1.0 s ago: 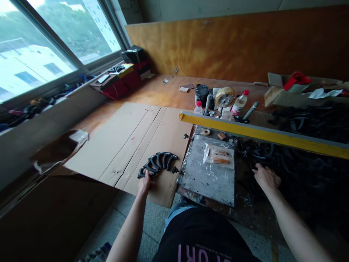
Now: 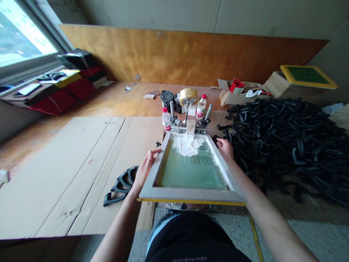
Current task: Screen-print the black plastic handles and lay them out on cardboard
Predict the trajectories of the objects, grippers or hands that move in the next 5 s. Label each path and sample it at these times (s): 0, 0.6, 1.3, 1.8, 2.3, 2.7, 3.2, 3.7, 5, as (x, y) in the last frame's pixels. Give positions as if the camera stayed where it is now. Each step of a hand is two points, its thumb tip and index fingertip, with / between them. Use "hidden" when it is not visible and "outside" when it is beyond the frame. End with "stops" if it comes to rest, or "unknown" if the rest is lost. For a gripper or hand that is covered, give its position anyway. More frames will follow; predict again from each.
screen-printing frame with yellow edge: (189, 167) (187, 170) (191, 166) (181, 132) stops
small squeegee: (190, 128) (190, 154) (192, 123) stops
black plastic handle: (112, 199) (112, 199) (112, 199) (112, 199) (112, 199) (112, 199) (112, 199) (112, 199) (88, 179)
black plastic handle: hidden hidden hidden (188, 155) (91, 220) (69, 220) (71, 212) (62, 198) (50, 188)
black plastic handle: (118, 190) (118, 190) (118, 190) (118, 190) (118, 190) (118, 190) (118, 190) (113, 177) (99, 174)
black plastic handle: (124, 182) (124, 182) (124, 182) (124, 182) (124, 182) (119, 180) (117, 176) (115, 171) (112, 170)
black plastic handle: (131, 175) (131, 175) (131, 175) (131, 175) (131, 175) (127, 173) (125, 169) (125, 165) (122, 166)
left hand: (154, 152)/(161, 151) (165, 169)/(162, 163) (153, 152)/(160, 152) (164, 149)/(167, 148) (120, 202)/(133, 204) (109, 208)/(120, 213) (113, 203)/(124, 205) (108, 192)/(115, 194) (114, 179)/(113, 175)

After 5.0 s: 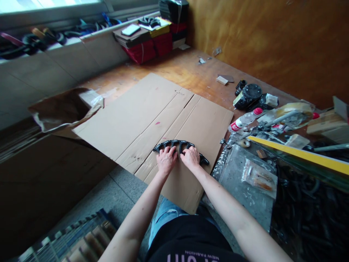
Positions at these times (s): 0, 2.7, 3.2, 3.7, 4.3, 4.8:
screen-printing frame with yellow edge: (300, 154) (300, 154) (300, 154) (287, 185) (248, 188) (248, 190)
small squeegee: (329, 160) (329, 160) (329, 160) (329, 160) (305, 181) (322, 207)
black plastic handle: (167, 146) (202, 100) stops
black plastic handle: (159, 148) (198, 99) stops
black plastic handle: (174, 145) (206, 102) stops
black plastic handle: (182, 146) (208, 104) stops
black plastic handle: (189, 146) (211, 105) stops
right hand: (182, 154)/(183, 153) (294, 204)/(286, 197) (263, 184)/(262, 181) unknown

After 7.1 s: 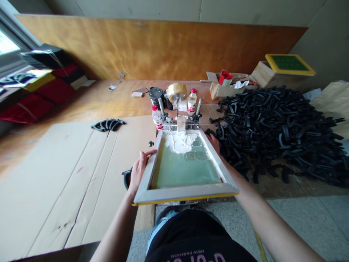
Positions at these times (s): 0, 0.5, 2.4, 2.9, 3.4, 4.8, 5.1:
screen-printing frame with yellow edge: (184, 166) (184, 167) (189, 133) (189, 133) (185, 167) (185, 145) (182, 134)
small squeegee: (182, 124) (180, 140) (180, 119) stops
left hand: (145, 153)/(156, 153) (161, 166)/(159, 161) unknown
right hand: (206, 140)/(203, 136) (182, 144)/(181, 143) (217, 165)/(210, 158) (186, 153)/(192, 146) (204, 136)/(202, 132) (204, 126)/(203, 124) (184, 158)/(184, 155)

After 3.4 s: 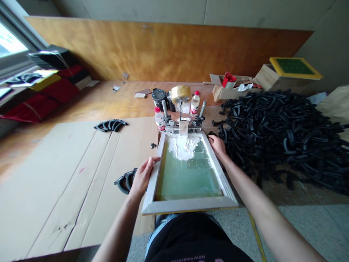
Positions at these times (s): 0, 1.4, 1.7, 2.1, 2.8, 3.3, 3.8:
screen-printing frame with yellow edge: (187, 171) (189, 150) (186, 138) (186, 138) (189, 137) (186, 171) (185, 170)
small squeegee: (184, 128) (184, 128) (184, 128) (184, 128) (184, 128) (184, 128) (185, 151)
black plastic handle: hidden hidden (182, 154) (108, 195) (114, 190) stops
left hand: (154, 159)/(159, 158) (142, 141)/(153, 139) (175, 157)/(178, 158) (118, 191)/(123, 197) (143, 131)/(154, 134) (162, 166)/(159, 160) (163, 167)/(160, 162)
right hand: (207, 139)/(205, 135) (207, 129)/(207, 127) (186, 161)/(186, 159) (217, 150)/(214, 147) (190, 158)/(185, 155) (195, 136)/(195, 125) (188, 156)/(187, 157)

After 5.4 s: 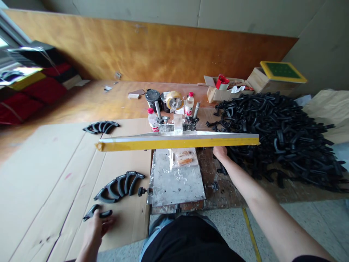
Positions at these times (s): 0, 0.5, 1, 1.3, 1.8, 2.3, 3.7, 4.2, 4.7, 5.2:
screen-printing frame with yellow edge: (178, 141) (178, 141) (181, 169) (180, 172) (180, 172) (181, 172) (178, 130) stops
small squeegee: (178, 123) (178, 123) (178, 123) (178, 137) (179, 156) (179, 125) stops
black plastic handle: (120, 185) (120, 185) (120, 185) (120, 185) (120, 185) (120, 185) (105, 190) (100, 184) stops
black plastic handle: (111, 190) (111, 190) (111, 190) (111, 190) (111, 190) (111, 190) (111, 190) (106, 183) stops
black plastic handle: (103, 196) (103, 196) (103, 196) (103, 196) (103, 196) (103, 196) (103, 196) (94, 188) (92, 185) (95, 183)
black plastic handle: (96, 213) (97, 210) (98, 208) (98, 208) (98, 208) (98, 208) (98, 208) (80, 194) (78, 188) (81, 187)
black plastic handle: hidden (180, 156) hidden hidden hidden hidden (60, 233) (40, 209) (43, 199) (50, 197)
left hand: (103, 206)/(111, 211) (122, 164)/(124, 169) (141, 155)/(151, 155) (155, 171)/(153, 165) (155, 171)/(154, 166) (143, 160)/(150, 157) (94, 214)/(104, 219) (89, 202)/(91, 195) (89, 196)/(91, 189) (109, 192)/(101, 186)
right hand: (215, 147)/(214, 144) (185, 159)/(182, 155) unknown

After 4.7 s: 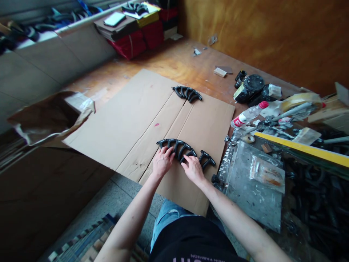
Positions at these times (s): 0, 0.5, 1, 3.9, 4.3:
black plastic handle: (189, 151) (188, 150) (188, 123) (238, 122) hidden
black plastic handle: (182, 148) (182, 148) (182, 121) (236, 120) hidden
black plastic handle: (176, 146) (176, 145) (176, 117) (235, 119) hidden
black plastic handle: (169, 143) (169, 143) (170, 115) (234, 118) hidden
black plastic handle: (162, 144) (161, 143) (164, 114) (232, 117) hidden
small white wipe: hidden hidden hidden (319, 168) (290, 197)
left hand: (174, 154)/(173, 149) (184, 159)/(179, 150) (183, 131)/(178, 124) (245, 197)/(241, 194) (243, 196)/(240, 191)
right hand: (183, 164)/(184, 156) (185, 165)/(184, 156) (185, 176)/(183, 163) (327, 170)/(316, 168) (294, 199)/(285, 192)

